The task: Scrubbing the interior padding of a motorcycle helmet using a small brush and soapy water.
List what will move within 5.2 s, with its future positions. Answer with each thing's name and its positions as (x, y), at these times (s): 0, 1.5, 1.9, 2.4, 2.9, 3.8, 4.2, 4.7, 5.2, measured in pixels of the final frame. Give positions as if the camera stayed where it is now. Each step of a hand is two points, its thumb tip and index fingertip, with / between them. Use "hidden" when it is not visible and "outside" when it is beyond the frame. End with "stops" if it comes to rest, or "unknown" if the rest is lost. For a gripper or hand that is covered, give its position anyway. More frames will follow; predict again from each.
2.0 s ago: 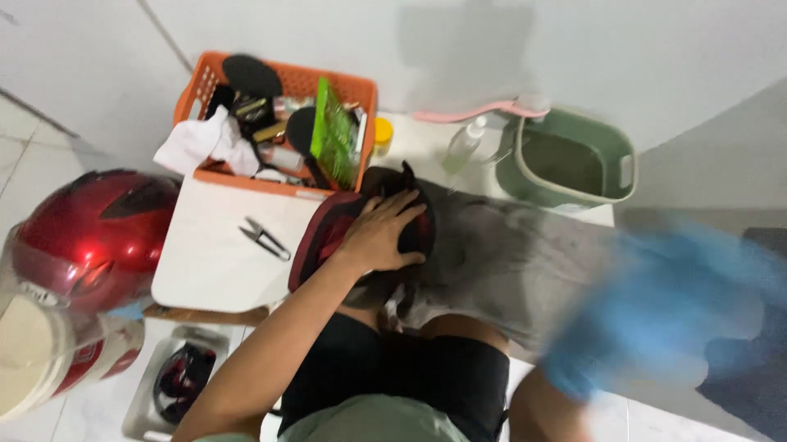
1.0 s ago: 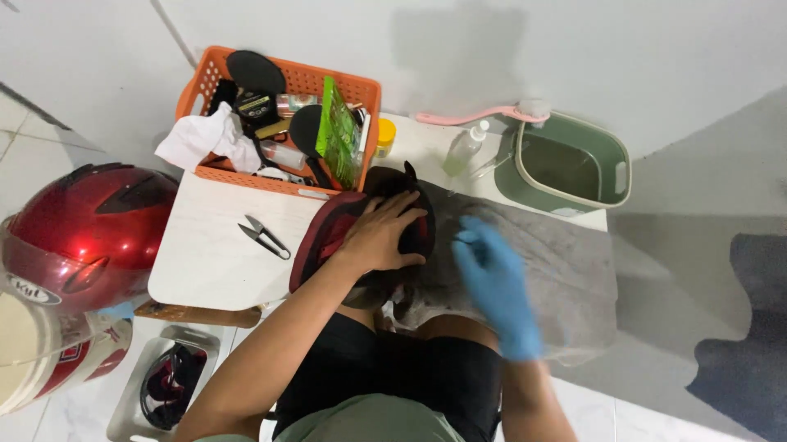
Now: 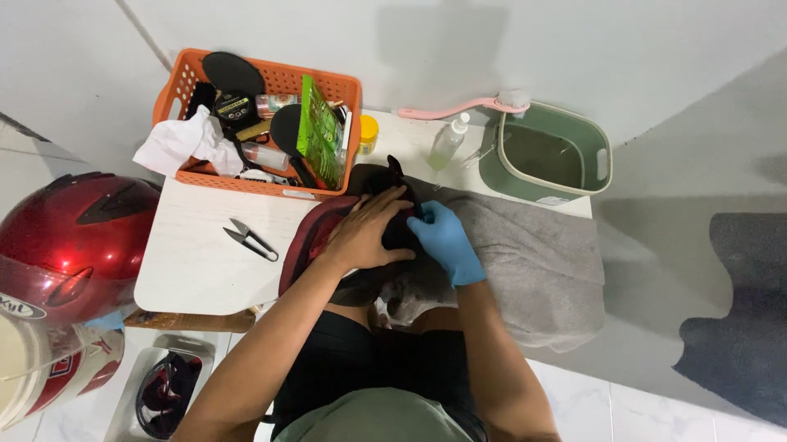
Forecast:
red and black helmet liner: (353, 237) (365, 239) (356, 231) (360, 238) (361, 236) (368, 241) (368, 242) (363, 235) (362, 235)
left hand: (412, 256)/(410, 205) (369, 220)/(396, 151) (354, 229)/(362, 142) (426, 241)/(424, 191) (427, 252)/(422, 203) (422, 260)/(422, 222) (418, 263)/(423, 219) (413, 262)/(417, 217) (414, 265)/(417, 216)
right hand: (410, 218)/(415, 214) (389, 296)/(390, 287) (360, 290)/(353, 295) (429, 235)/(425, 231) (424, 239)/(421, 242) (430, 246)/(441, 232) (429, 251)/(440, 233) (438, 178)/(443, 181) (428, 223)/(439, 209)

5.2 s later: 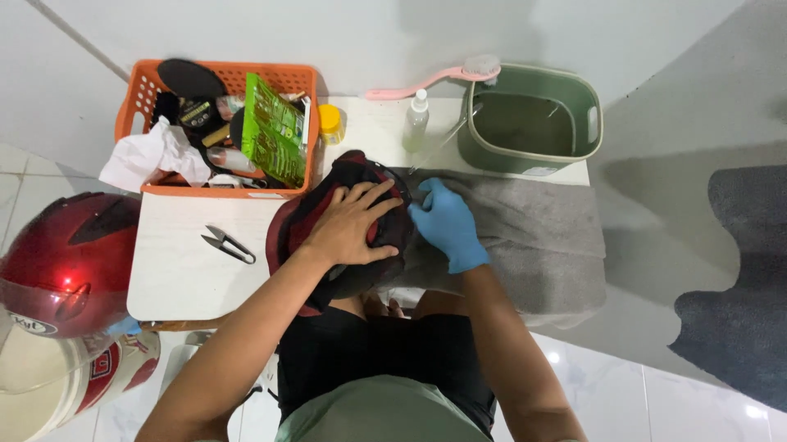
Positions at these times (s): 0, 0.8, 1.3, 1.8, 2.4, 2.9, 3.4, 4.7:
clear toothbrush: (443, 140) (437, 157) (536, 122) (506, 143) (423, 232) (419, 240) stops
right hand: (412, 208)/(423, 192) (433, 157)/(435, 177) (557, 122)/(554, 126) (526, 153)/(533, 158) (440, 230)/(438, 226) (438, 233)/(435, 228) (442, 235)/(439, 231) (442, 239)/(438, 236)

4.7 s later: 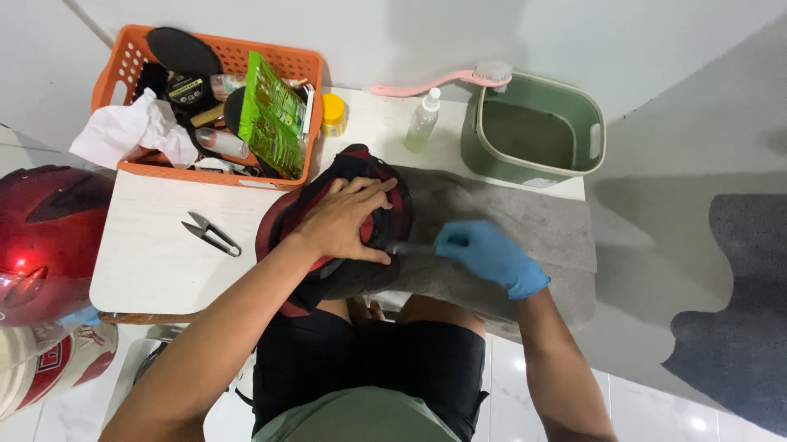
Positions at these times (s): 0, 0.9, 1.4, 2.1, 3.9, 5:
clear toothbrush: (424, 248) (474, 233) (474, 233) (474, 233) (474, 233) (528, 130)
small clear spray bottle: (422, 122) (422, 122) (434, 226) (422, 243) (418, 125) (418, 125)
left hand: (392, 270)/(389, 212) (394, 266)/(389, 208) (396, 263)/(390, 209) (397, 265)/(392, 210) (391, 261)/(396, 183) (396, 259)/(393, 206)
right hand: (440, 247)/(437, 243) (404, 128)/(454, 86) (418, 232)/(426, 189) (414, 255)/(411, 218) (97, 402)/(90, 400) (543, 148)/(542, 137)

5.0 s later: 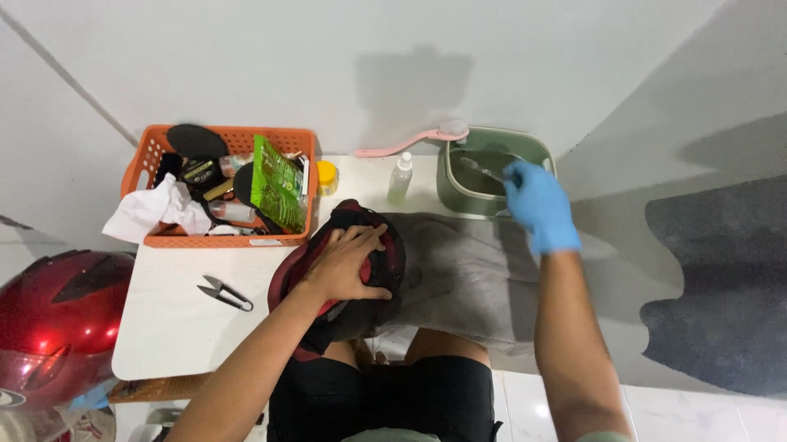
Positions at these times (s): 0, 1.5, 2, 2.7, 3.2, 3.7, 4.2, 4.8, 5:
clear toothbrush: (492, 174) (412, 283) (409, 277) (414, 262) (413, 258) (413, 264) (412, 267) (411, 281) (412, 279)
right hand: (507, 188)/(505, 178) (426, 276)/(425, 269) (426, 276)/(426, 270) (429, 273)/(433, 272) (431, 268)/(433, 267) (430, 269)/(432, 270) (430, 272)/(431, 272) (429, 278)/(433, 280) (428, 275)/(429, 275)

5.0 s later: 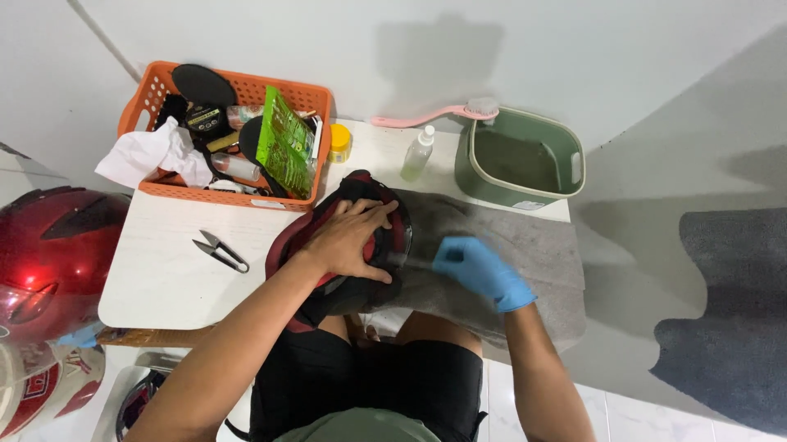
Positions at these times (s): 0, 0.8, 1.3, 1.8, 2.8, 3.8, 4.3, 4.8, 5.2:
clear toothbrush: (422, 262) (419, 264) (420, 267) (421, 260) (421, 265) (420, 267) (421, 267) (523, 148) (503, 156)
left hand: (394, 282)/(393, 219) (393, 282)/(393, 214) (394, 282)/(392, 218) (393, 281)/(398, 207) stops
right hand: (438, 259)/(439, 258) (438, 258)/(436, 261) (437, 259)/(436, 260) (438, 257)/(440, 257) (434, 254)/(438, 256) (440, 259)/(443, 257) (439, 261)/(442, 258) (537, 155)/(543, 158) (520, 152)/(516, 154)

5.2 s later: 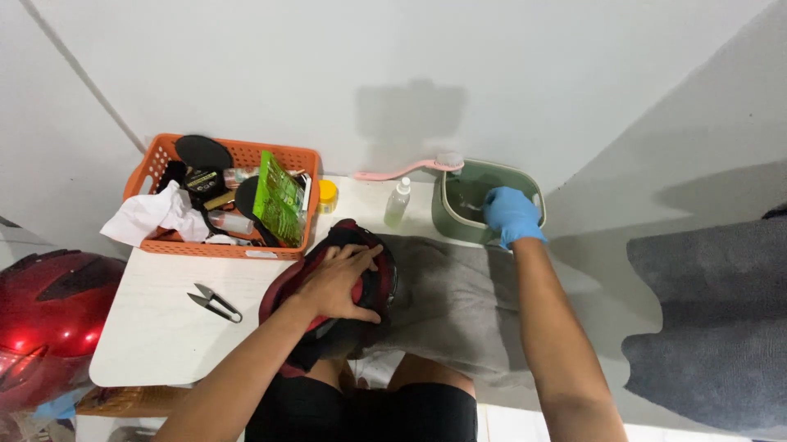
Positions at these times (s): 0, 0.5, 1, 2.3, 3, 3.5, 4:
clear toothbrush: (477, 207) (480, 233) (416, 281) (412, 285) (415, 290) (416, 285) (411, 285)
right hand: (491, 204)/(488, 205) (492, 254)/(492, 254) (425, 295)/(420, 289) (426, 297)/(424, 297) (425, 303)/(422, 296) (425, 297)/(422, 292) (424, 295)/(422, 291)

